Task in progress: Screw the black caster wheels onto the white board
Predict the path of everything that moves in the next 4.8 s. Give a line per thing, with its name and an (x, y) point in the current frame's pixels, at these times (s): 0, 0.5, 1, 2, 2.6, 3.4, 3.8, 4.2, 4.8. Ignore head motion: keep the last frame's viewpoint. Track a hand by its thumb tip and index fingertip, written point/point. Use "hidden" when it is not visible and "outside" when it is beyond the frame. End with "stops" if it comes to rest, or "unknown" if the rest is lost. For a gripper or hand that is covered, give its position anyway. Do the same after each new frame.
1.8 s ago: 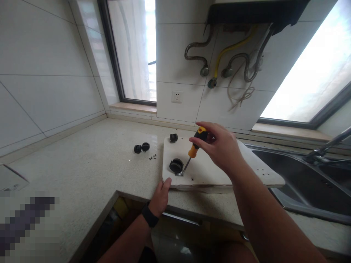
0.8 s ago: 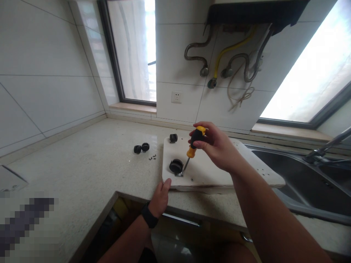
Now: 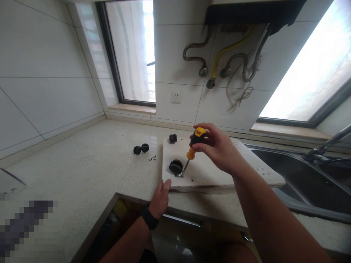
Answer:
yellow and black screwdriver: (193, 148) (193, 149) (195, 150) (316, 250) (303, 231) (306, 252) (280, 249) (288, 241) (272, 244)
white board: (213, 168) (212, 168) (214, 166) hidden (225, 164) (237, 170) (236, 174) (236, 173) (234, 171)
right hand: (192, 145)/(194, 129) (194, 145)/(189, 125) (186, 142)/(193, 129) (311, 218)/(318, 218) (297, 199)/(290, 198) (284, 211)/(278, 211) (261, 220)/(254, 215) (281, 200)/(266, 197) (256, 199)/(248, 206)

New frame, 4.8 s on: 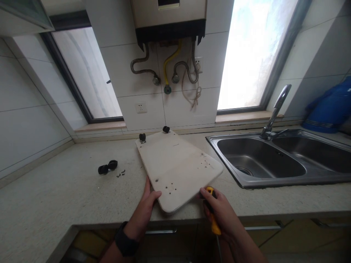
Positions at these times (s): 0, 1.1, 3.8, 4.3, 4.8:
yellow and black screwdriver: (215, 225) (217, 216) hidden (215, 188) (194, 179)
white board: (177, 165) (164, 161) (151, 160) stops
black caster wheel: (103, 169) (103, 169) (132, 176) (133, 175) (135, 174)
left hand: (159, 188)/(152, 172) (134, 177)/(139, 166) (127, 180)/(136, 169) (130, 178)/(135, 165) (127, 169)/(130, 158)
right hand: (200, 186)/(200, 195) (202, 181)/(203, 175) unknown

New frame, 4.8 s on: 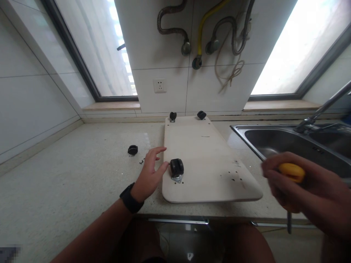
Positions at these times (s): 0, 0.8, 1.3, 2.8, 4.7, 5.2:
yellow and black screwdriver: (291, 191) (191, 164) (191, 165) (190, 165) hidden hidden
white board: (200, 155) (194, 148) (194, 149) (195, 151) (200, 156) (200, 156)
left hand: (166, 162)/(166, 149) (175, 179)/(174, 163) (177, 177)/(174, 163) (177, 176)/(176, 163) (140, 161)/(140, 158) (138, 162)/(140, 161)
right hand: (260, 172)/(264, 168) (182, 176)/(183, 166) (182, 178)/(183, 168) (183, 177)/(179, 167) unknown

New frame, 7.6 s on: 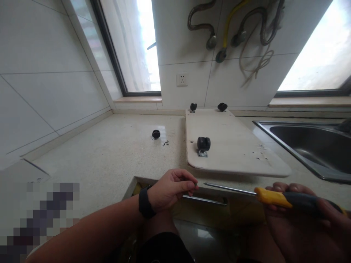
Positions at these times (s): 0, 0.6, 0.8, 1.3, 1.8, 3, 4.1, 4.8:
yellow and black screwdriver: hidden (271, 205) (270, 205) (272, 208) (276, 211) (269, 209) (277, 219) (278, 195)
small dark screw: (197, 186) (200, 191) (201, 191) (201, 190) (200, 189) (197, 187) (197, 185) (205, 175)
left hand: (197, 186)/(195, 183) (200, 192)/(198, 190) (200, 193)/(198, 190) (202, 192)/(199, 189) (200, 192)/(199, 190) (200, 189)/(196, 188) (199, 185)/(196, 186) (200, 176)/(204, 176)

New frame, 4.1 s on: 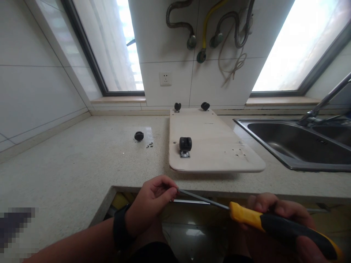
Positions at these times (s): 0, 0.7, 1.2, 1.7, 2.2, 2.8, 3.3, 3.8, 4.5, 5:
yellow and black screwdriver: (252, 218) (253, 191) (266, 146) (234, 127) (226, 125) (208, 118) (197, 116) stops
small dark screw: (177, 189) (183, 178) (198, 151) (190, 148) (188, 148) (183, 144) (183, 146) stops
left hand: (178, 190)/(176, 191) (179, 180)/(182, 180) (180, 170)/(177, 153) (179, 167)/(180, 153) (179, 166)/(181, 154) (178, 166)/(182, 152) (176, 165)/(181, 153) (174, 166)/(182, 156) stops
right hand: (303, 235)/(280, 216) (277, 191)/(268, 182) (288, 135)/(289, 135) (243, 111)/(246, 112) (230, 109)/(236, 109) (203, 111)/(215, 95) (200, 108)/(191, 83) (194, 112)/(193, 90) (195, 113)/(193, 88) (200, 109)/(190, 80)

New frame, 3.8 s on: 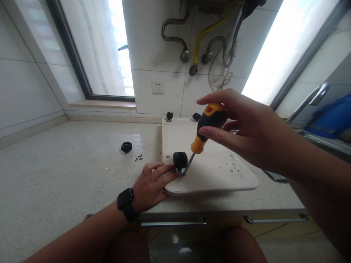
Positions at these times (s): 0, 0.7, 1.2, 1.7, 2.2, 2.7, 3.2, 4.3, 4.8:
right hand: (198, 133)/(195, 107) (199, 134)/(196, 105) (205, 130)/(194, 97) (203, 126)/(192, 95) (203, 125)/(191, 95) (205, 124)/(191, 97) (209, 127)/(193, 95) (205, 127)/(189, 98) (204, 129)/(185, 99)

